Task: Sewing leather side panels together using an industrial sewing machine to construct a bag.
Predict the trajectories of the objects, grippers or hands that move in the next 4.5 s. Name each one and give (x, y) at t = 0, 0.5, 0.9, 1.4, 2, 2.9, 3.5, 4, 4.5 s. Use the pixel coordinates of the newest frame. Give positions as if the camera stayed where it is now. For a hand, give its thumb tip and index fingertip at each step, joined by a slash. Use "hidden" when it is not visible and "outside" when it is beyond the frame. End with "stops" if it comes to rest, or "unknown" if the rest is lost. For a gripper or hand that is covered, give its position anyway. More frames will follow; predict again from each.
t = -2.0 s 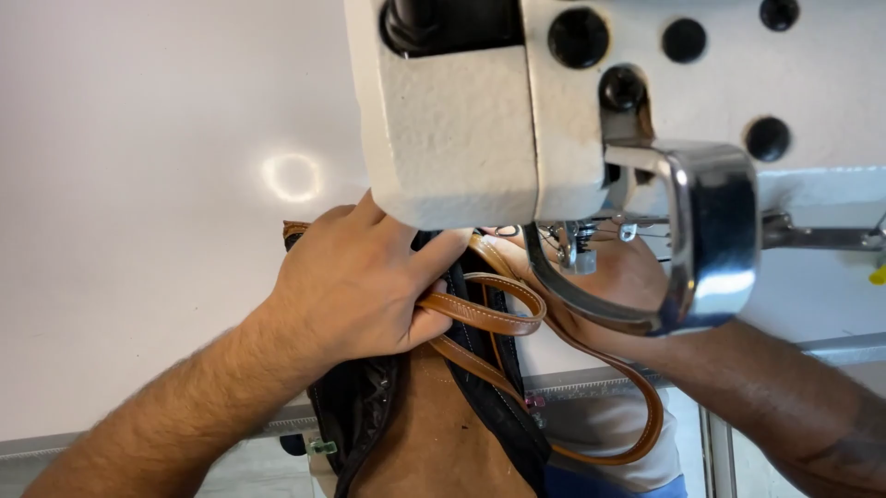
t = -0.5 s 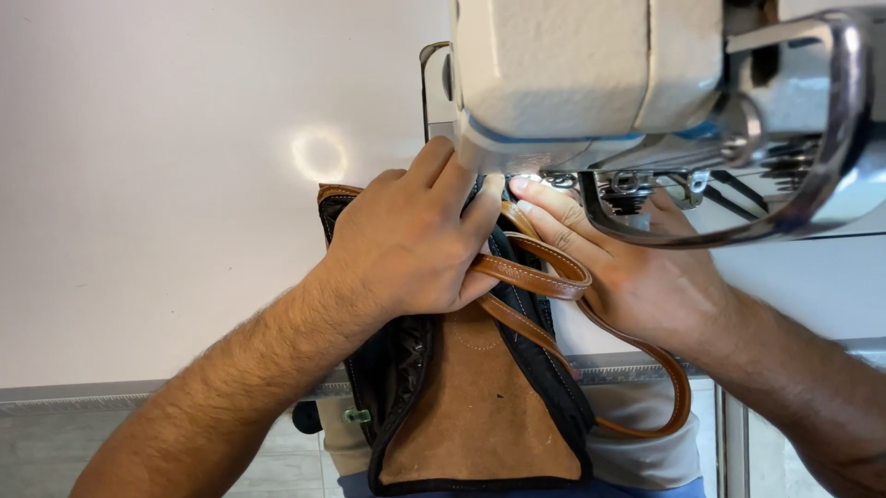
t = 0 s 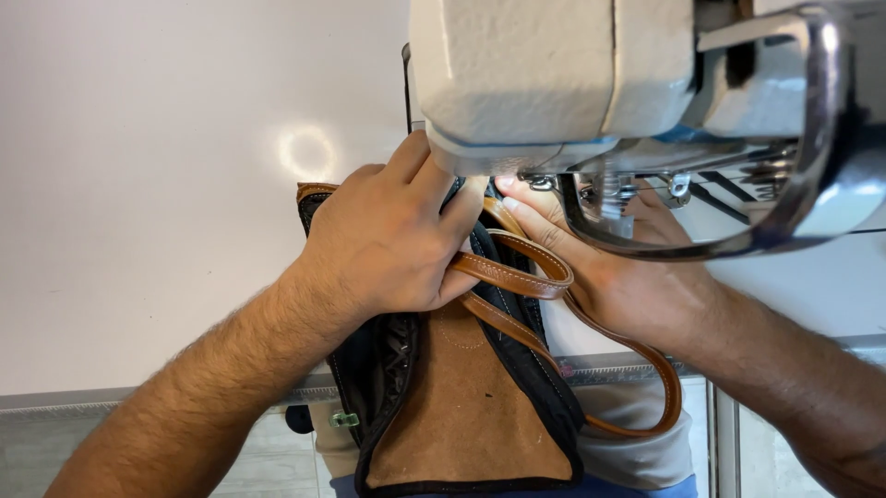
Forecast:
brown leather bag with black lining and straps: (436, 343) (456, 349) (435, 334) (425, 335) (414, 327) (427, 327) (428, 338) (420, 330) (423, 338)
left hand: (481, 266)/(446, 206) (458, 286)/(483, 248) (547, 480)/(601, 457) (534, 431)/(538, 287) (496, 353)/(479, 236) (506, 344)/(474, 237) (439, 265)/(466, 221) (460, 268)/(471, 209) (468, 274)/(474, 208)
right hand: (550, 247)/(505, 198) (535, 258)/(504, 197) (546, 262)/(510, 229) (523, 288)/(499, 240) (542, 257)/(513, 215) (566, 246)/(594, 247) (573, 234)/(551, 248) (562, 272)/(512, 231) (540, 258)/(514, 238)

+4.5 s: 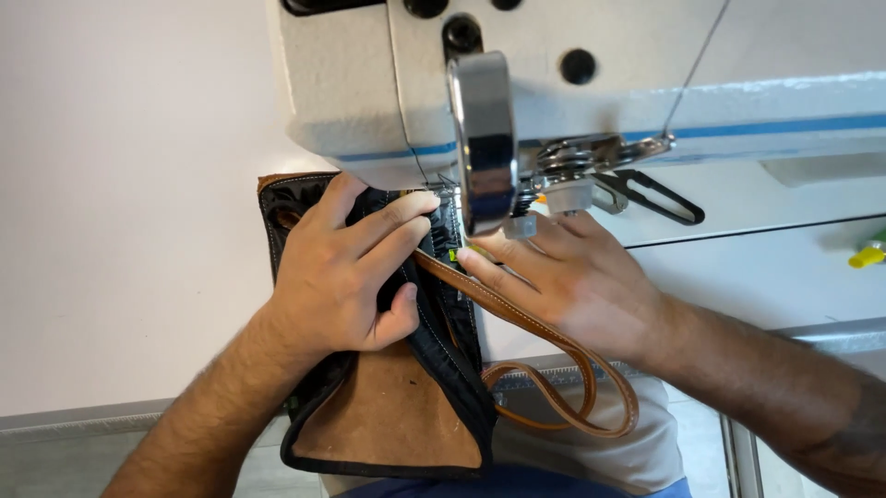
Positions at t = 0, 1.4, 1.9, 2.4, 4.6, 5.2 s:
brown leather bag with black lining and straps: (381, 339) (403, 342) (413, 341) (409, 343) (410, 318) (380, 314)
left hand: (414, 279)/(419, 222) (417, 286)/(431, 222) (420, 279)/(434, 224) (421, 281)/(426, 227) (360, 214)/(319, 168) (362, 254)/(379, 238)
right hand: (488, 263)/(461, 247) (503, 239)/(479, 203) (525, 173)/(475, 179) (503, 234)/(468, 203) (523, 205)/(541, 192) (485, 253)/(443, 232)

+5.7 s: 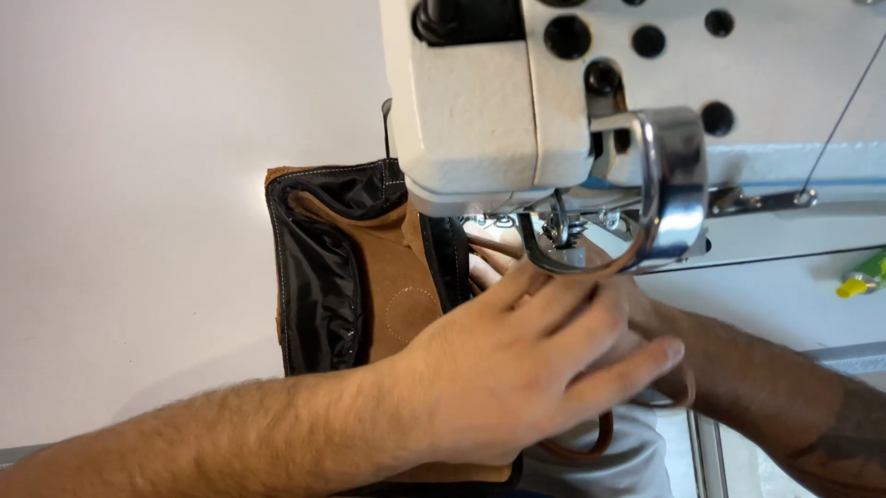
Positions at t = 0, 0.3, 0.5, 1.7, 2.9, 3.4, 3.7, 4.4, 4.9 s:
brown leather bag with black lining and straps: (381, 311) (377, 300) (364, 310) (378, 313) (377, 310) (399, 338) (404, 337) (396, 332) (385, 324)
left hand: (542, 408)/(667, 339) (503, 413)/(522, 306) (496, 419)/(452, 289) (474, 393)/(436, 255) (471, 381)/(427, 262) (470, 386)/(438, 256) (464, 372)/(432, 280) (449, 387)/(426, 270) (435, 405)/(430, 263)
right hand: (514, 287)/(473, 254) (494, 329)/(464, 255) (521, 250)/(469, 241) (496, 278)/(468, 237) (523, 309)/(498, 235) (586, 222)/(544, 226) (546, 256)/(489, 261) (527, 213)/(533, 224) (514, 232)/(497, 242)

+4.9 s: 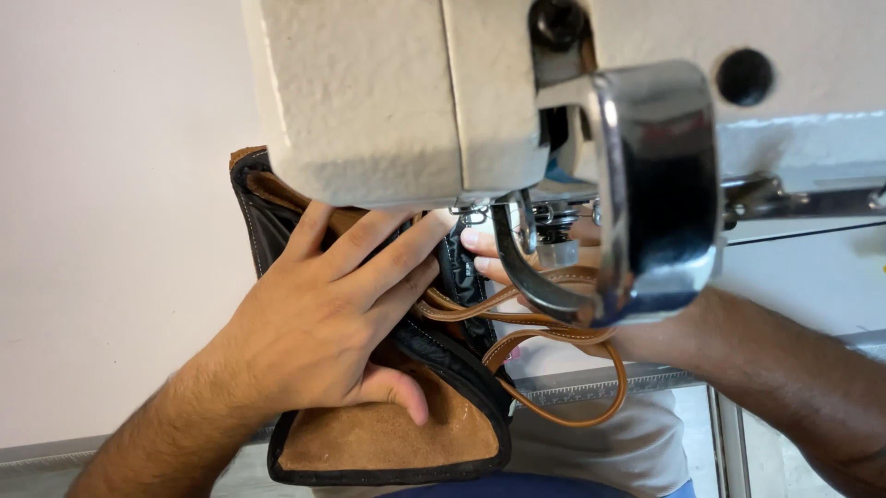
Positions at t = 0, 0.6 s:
left hand: (434, 425)/(428, 263) (447, 404)/(428, 253)
right hand: (522, 223)/(503, 234) (556, 280)/(519, 256)

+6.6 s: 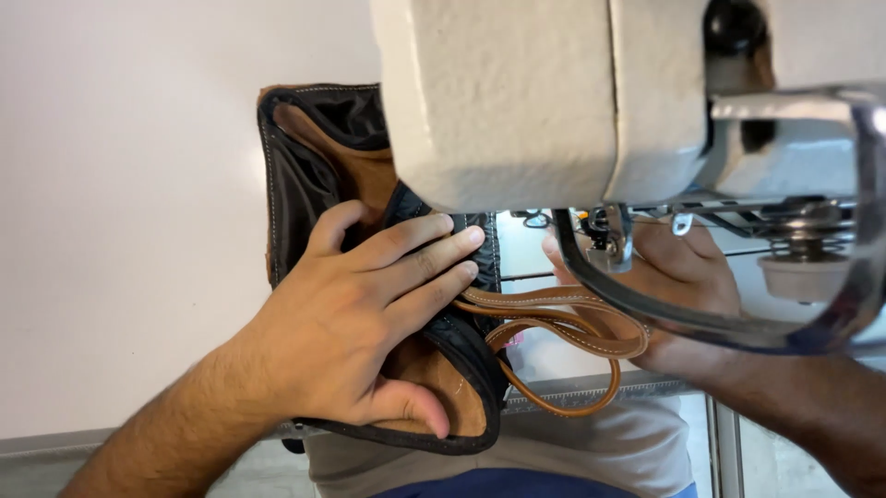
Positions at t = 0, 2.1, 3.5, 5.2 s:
brown leather bag with black lining and straps: (381, 270) (377, 254) (373, 251) (372, 244)
left hand: (451, 432)/(465, 269) (468, 387)/(462, 246) (494, 464)/(533, 349) (455, 332)/(473, 289)
right hand: (639, 241)/(582, 237) (594, 207)/(518, 201) (524, 312)/(498, 255) (536, 286)/(502, 244)

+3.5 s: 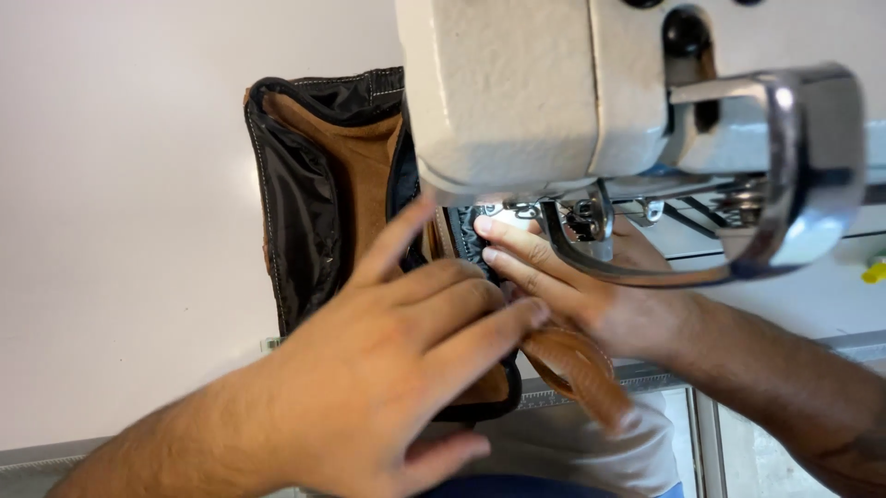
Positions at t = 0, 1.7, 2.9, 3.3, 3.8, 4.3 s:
brown leather bag with black lining and straps: (374, 242) (371, 238) (375, 223) (369, 220) (364, 214) (355, 206)
left hand: (491, 437)/(526, 326) (452, 318)/(468, 279) (454, 306)/(473, 262) (454, 297)/(471, 253) (450, 283)/(464, 247) (431, 286)/(460, 244)
right hand: (515, 304)/(490, 249) (525, 280)/(493, 239) (538, 260)/(489, 226) (538, 260)/(497, 230) (539, 266)/(502, 217) (532, 266)/(493, 239)

